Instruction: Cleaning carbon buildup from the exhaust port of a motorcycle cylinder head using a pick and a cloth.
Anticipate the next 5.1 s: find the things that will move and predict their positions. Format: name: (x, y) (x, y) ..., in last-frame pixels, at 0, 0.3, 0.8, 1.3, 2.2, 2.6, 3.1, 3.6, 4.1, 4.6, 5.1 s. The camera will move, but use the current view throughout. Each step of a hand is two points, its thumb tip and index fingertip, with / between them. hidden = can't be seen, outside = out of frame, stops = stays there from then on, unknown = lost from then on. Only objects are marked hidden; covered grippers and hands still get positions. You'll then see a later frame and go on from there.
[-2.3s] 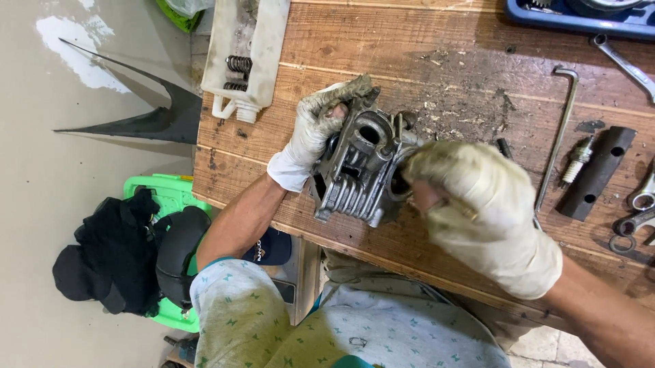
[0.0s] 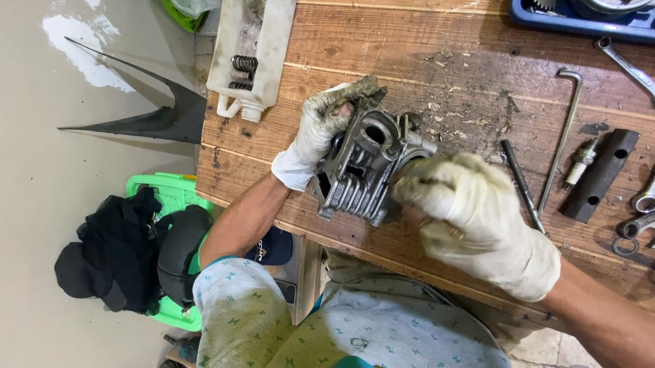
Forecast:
thin wooden-handled pick: hidden (462, 192) (453, 200) (459, 189) (471, 169) (462, 156) (468, 159) (483, 168) (466, 179) (462, 185) (460, 184)
right hand: (424, 194)/(399, 189) (428, 163)/(422, 158) (434, 161)/(421, 167) (454, 159)/(434, 190) (411, 170)/(414, 157) (426, 153)/(431, 149) (414, 154)/(421, 149) (423, 149)/(425, 142) (415, 153)/(420, 147) (408, 169)/(410, 160) (407, 171)/(409, 160)

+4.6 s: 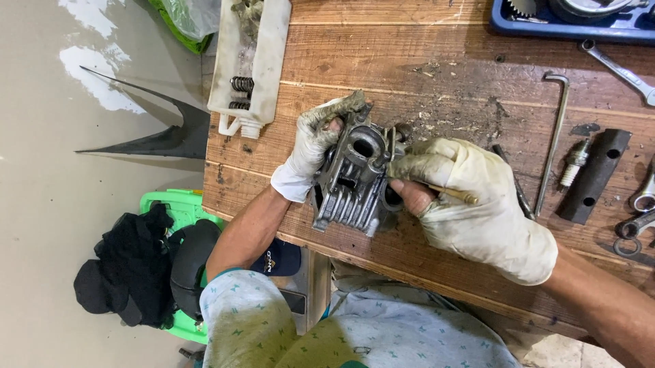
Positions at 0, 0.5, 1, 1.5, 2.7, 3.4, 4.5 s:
thin wooden-handled pick: (446, 191) (445, 190) (446, 191) (449, 196) (457, 181) (452, 190) (445, 210)
right hand: (394, 178)/(395, 169) (394, 180)/(395, 170) (394, 179)/(395, 172) (396, 181)/(397, 171) (406, 159)/(407, 155) (405, 161)/(407, 157) (398, 181)/(396, 178)

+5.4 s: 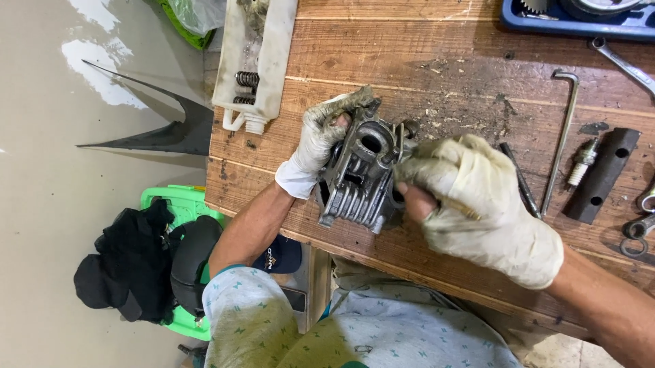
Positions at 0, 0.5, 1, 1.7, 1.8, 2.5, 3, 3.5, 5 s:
finned metal cylinder head: (363, 171) (362, 169) (363, 172) (363, 171) (363, 172) (368, 175) (362, 168) (364, 157) (387, 183)
thin wooden-handled pick: (458, 206) (419, 240) (445, 213) (455, 194) (457, 191) (584, 153) (577, 163) (536, 143) (438, 149)
left hand: (349, 121)/(365, 94) (351, 120)/(365, 96) (350, 122)/(367, 95) (348, 121)/(364, 93) (347, 121)/(364, 93) (349, 124)/(370, 97) (342, 122)/(373, 105) (324, 138)/(359, 73) (372, 215)/(386, 137)
right hand: (415, 174)/(402, 177) (425, 201)/(397, 187) (401, 205)/(388, 193) (436, 156)/(418, 169) (431, 161)/(411, 164) (535, 120)/(542, 102) (585, 173)/(544, 164) (485, 146)/(484, 138) (416, 164)/(430, 161)

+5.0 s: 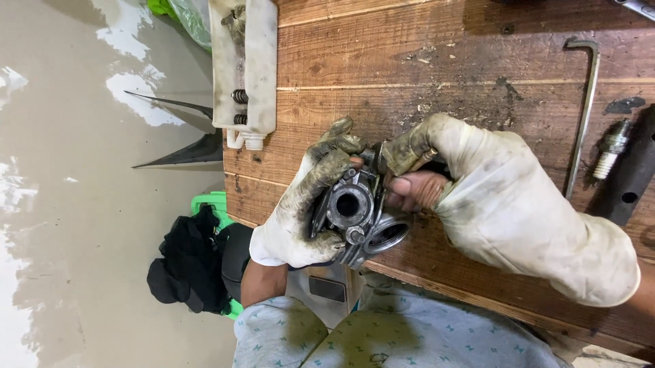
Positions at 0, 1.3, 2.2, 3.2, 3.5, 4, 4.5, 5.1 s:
finned metal cylinder head: (358, 212) (358, 213) (356, 214) (362, 229) stops
thin wooden-handled pick: (418, 166) (409, 160) (408, 166) (412, 181) (410, 181) (405, 187) (404, 180) (408, 176)
left hand: (345, 247)/(354, 163) (336, 241)/(354, 149) (335, 241)/(352, 147) (343, 255)/(362, 173) (346, 256)/(362, 173) (352, 259)/(364, 185) (345, 260)/(364, 177) (347, 258)/(363, 176)
right hand: (395, 184)/(411, 179) (378, 188)/(416, 172) (381, 195)/(393, 170) (389, 204)/(386, 188) (388, 207)/(385, 187) (387, 215)/(388, 204) (385, 212)/(384, 197) (391, 208)/(392, 198)

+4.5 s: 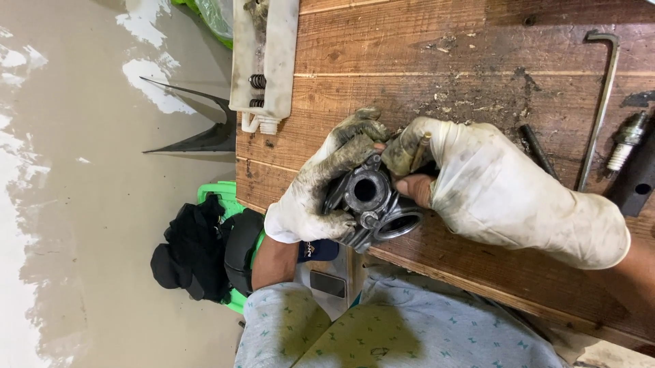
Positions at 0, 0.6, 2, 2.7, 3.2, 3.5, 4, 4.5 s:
finned metal cylinder head: (374, 203) (373, 202) (374, 187) (374, 183) (369, 175) stops
thin wooden-handled pick: (418, 156) (421, 153) (460, 185) (464, 178) (463, 196) (461, 200) stops
left hand: (356, 228)/(378, 149) (358, 227)/(378, 148) (346, 207)/(380, 130) (345, 197)/(378, 120) (345, 190)/(376, 112) stops
right hand: (397, 187)/(396, 172) (402, 185)/(404, 174) (440, 170)/(431, 166) (421, 167)/(426, 163) (416, 175)/(416, 175) (412, 179)/(413, 184) (407, 186)/(410, 183) (413, 197)/(411, 184)

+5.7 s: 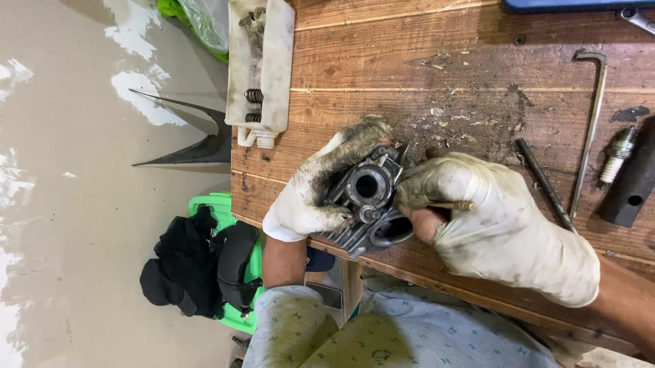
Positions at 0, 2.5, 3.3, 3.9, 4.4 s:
thin wooden-handled pick: (445, 204) (457, 195) (470, 211) (496, 216) (484, 236)
right hand: (416, 201)/(409, 195) (438, 199)/(439, 206) (444, 221)/(447, 220) (467, 195)/(463, 195) (443, 218)/(441, 212)

